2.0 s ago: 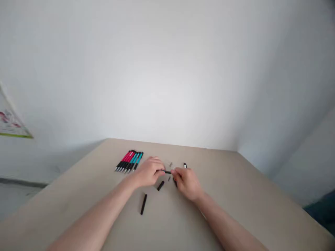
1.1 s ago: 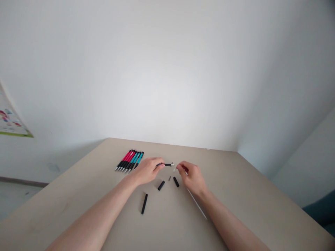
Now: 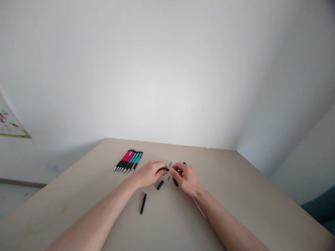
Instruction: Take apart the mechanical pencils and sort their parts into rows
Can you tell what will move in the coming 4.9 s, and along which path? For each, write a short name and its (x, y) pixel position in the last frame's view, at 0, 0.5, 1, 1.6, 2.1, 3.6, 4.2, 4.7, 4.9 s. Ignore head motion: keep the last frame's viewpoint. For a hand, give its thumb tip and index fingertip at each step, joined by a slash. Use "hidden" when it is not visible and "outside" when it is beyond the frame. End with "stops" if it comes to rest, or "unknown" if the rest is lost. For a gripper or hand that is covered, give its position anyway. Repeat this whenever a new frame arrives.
thin black pencil front tube: (165, 169) (165, 170) (179, 165) (177, 170) (179, 170) (173, 168) (169, 169) (168, 170) (166, 169)
small metal spring: (169, 178) (169, 178) (169, 178) (171, 173) (173, 169) (170, 168) hidden hidden hidden
left hand: (166, 171)/(168, 174) (166, 172)/(169, 172) (157, 164)/(156, 169) (152, 166)/(152, 172) (154, 167)/(153, 173) (163, 169)/(162, 175) (165, 171)/(166, 173) stops
right hand: (172, 170)/(172, 175) (171, 170)/(170, 175) (181, 168)/(175, 168) (175, 170)/(173, 173) (176, 169)/(174, 171) (175, 170)/(168, 167) (175, 171)/(171, 169) (172, 171)/(171, 175) (171, 170)/(172, 175)

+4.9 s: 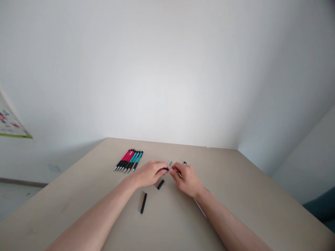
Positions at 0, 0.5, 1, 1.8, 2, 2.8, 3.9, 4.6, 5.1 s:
teal mechanical pencil: (163, 169) (165, 168) (163, 169) (163, 169) (163, 168) (165, 169) (164, 168) (162, 165) (161, 162)
thin black pencil front tube: (167, 169) (168, 168) (168, 170) (169, 170) (169, 169) (170, 169) (169, 169) (168, 166) (165, 161)
left hand: (167, 170)/(168, 174) (166, 169)/(167, 175) (164, 169)/(163, 171) (166, 172)/(165, 171) (165, 170)/(163, 173) (165, 169)/(166, 174) (164, 169)/(168, 171) (165, 167)/(168, 167) (162, 162)/(160, 168)
right hand: (172, 169)/(173, 175) (172, 168)/(176, 179) (174, 168)/(179, 179) (174, 168)/(179, 179) (174, 168)/(180, 180) (175, 167)/(180, 179) (173, 168)/(180, 180) (177, 162)/(180, 176) (182, 164)/(183, 171)

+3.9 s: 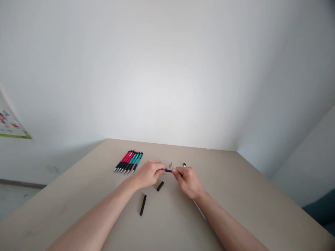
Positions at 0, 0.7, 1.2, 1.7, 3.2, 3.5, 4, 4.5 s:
teal mechanical pencil: (163, 169) (161, 167) (161, 163) (159, 164) (157, 169) stops
thin black pencil front tube: (169, 171) (168, 167) (164, 163) (164, 164) (162, 169) stops
left hand: (163, 171)/(167, 173) (165, 168)/(167, 168) (161, 163)/(159, 170) (161, 166)/(161, 169) (164, 171)/(161, 175) stops
right hand: (173, 169)/(180, 182) (176, 164)/(179, 178) (181, 166)/(182, 172) (181, 172)/(179, 174) (180, 169)/(180, 173) (182, 169)/(181, 171) (190, 167)/(185, 166) (182, 166)/(177, 166)

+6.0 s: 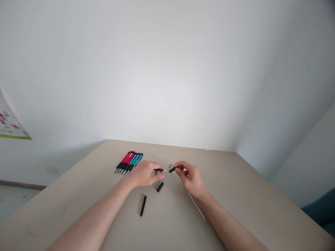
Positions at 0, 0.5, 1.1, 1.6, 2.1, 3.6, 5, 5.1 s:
teal mechanical pencil: (157, 169) (160, 169) (160, 168) (160, 168) (159, 172) (160, 163) stops
black rubber grip sleeve: (172, 169) (168, 169) (170, 168) (170, 167) (166, 172) (162, 163) stops
left hand: (164, 176)/(160, 176) (159, 169)/(159, 175) (157, 170)/(165, 170) (158, 170)/(168, 165) (163, 176)/(169, 174) (161, 164)/(161, 167) (161, 164)/(160, 169) (161, 164)/(159, 170)
right hand: (177, 168)/(173, 168) (173, 172)/(172, 169) (175, 169)/(173, 168) (175, 169)/(173, 167) (169, 173)/(168, 174) (183, 170)/(179, 169) (176, 172)/(172, 170) (179, 169)/(176, 168)

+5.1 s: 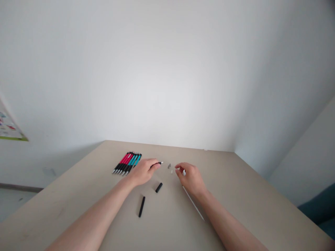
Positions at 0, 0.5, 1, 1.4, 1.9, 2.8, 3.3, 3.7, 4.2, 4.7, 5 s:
teal mechanical pencil: (157, 164) (159, 165) (157, 168) (157, 169) (156, 170) (157, 173) (157, 173) (156, 173) (157, 174) (161, 170) (162, 172)
black rubber grip sleeve: (160, 163) (161, 165) (161, 168) (161, 169) (162, 170) (163, 172) (164, 172) (164, 172) (164, 173) (168, 170) (167, 172)
silver cone tip: (169, 167) (169, 167) (169, 167) (168, 168) (167, 170) (167, 172) (168, 172) (169, 172) (168, 173) hidden hidden
left hand: (160, 164)/(158, 170) (160, 166)/(158, 172) (159, 169)/(161, 172) (159, 169)/(161, 173) (159, 171)/(161, 174) (164, 174)/(164, 177) (164, 175)/(167, 174) (164, 175)/(166, 175) (165, 176)/(166, 176) (161, 171)/(161, 172) (160, 172)/(160, 174)
right hand: (178, 169)/(174, 168) (181, 170)/(176, 168) (170, 176)/(165, 169) (169, 176)/(165, 172) (170, 172)/(166, 172) (168, 171)/(168, 173) (169, 173)/(165, 173) (170, 174)/(167, 174) (168, 173)/(169, 181) (173, 168)/(176, 179) (173, 169)/(177, 180)

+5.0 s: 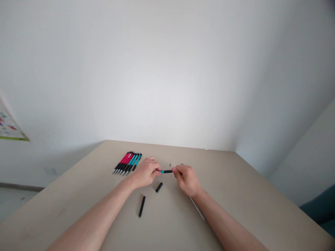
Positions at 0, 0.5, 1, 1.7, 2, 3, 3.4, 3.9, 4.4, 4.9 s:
teal mechanical pencil: (162, 172) (162, 172) (162, 171) (161, 173) (162, 173) (161, 165) (161, 168) (163, 168) (149, 154) (137, 148)
black rubber grip sleeve: (168, 172) (168, 172) (168, 171) (168, 172) (168, 173) (164, 175) (163, 179) (164, 177) (151, 163) (140, 157)
silver cone tip: hidden hidden hidden hidden hidden hidden (164, 188) (165, 187) (153, 170) (143, 162)
left hand: (160, 172)/(160, 174) (161, 174)/(160, 175) (160, 173)/(159, 174) (161, 176)/(159, 175) (162, 174)/(160, 179) (162, 158)/(158, 146) (164, 162)/(162, 149) (167, 167)/(164, 153) (154, 154)/(147, 139) (143, 149)/(134, 136)
right hand: (174, 168)/(177, 180) (174, 169)/(178, 179) (174, 169)/(178, 179) (174, 169)/(179, 180) (174, 170)/(179, 180) (165, 179)/(167, 191) (164, 182)/(167, 192) (165, 177)/(169, 188) (168, 175)/(168, 185) (168, 176)/(168, 186)

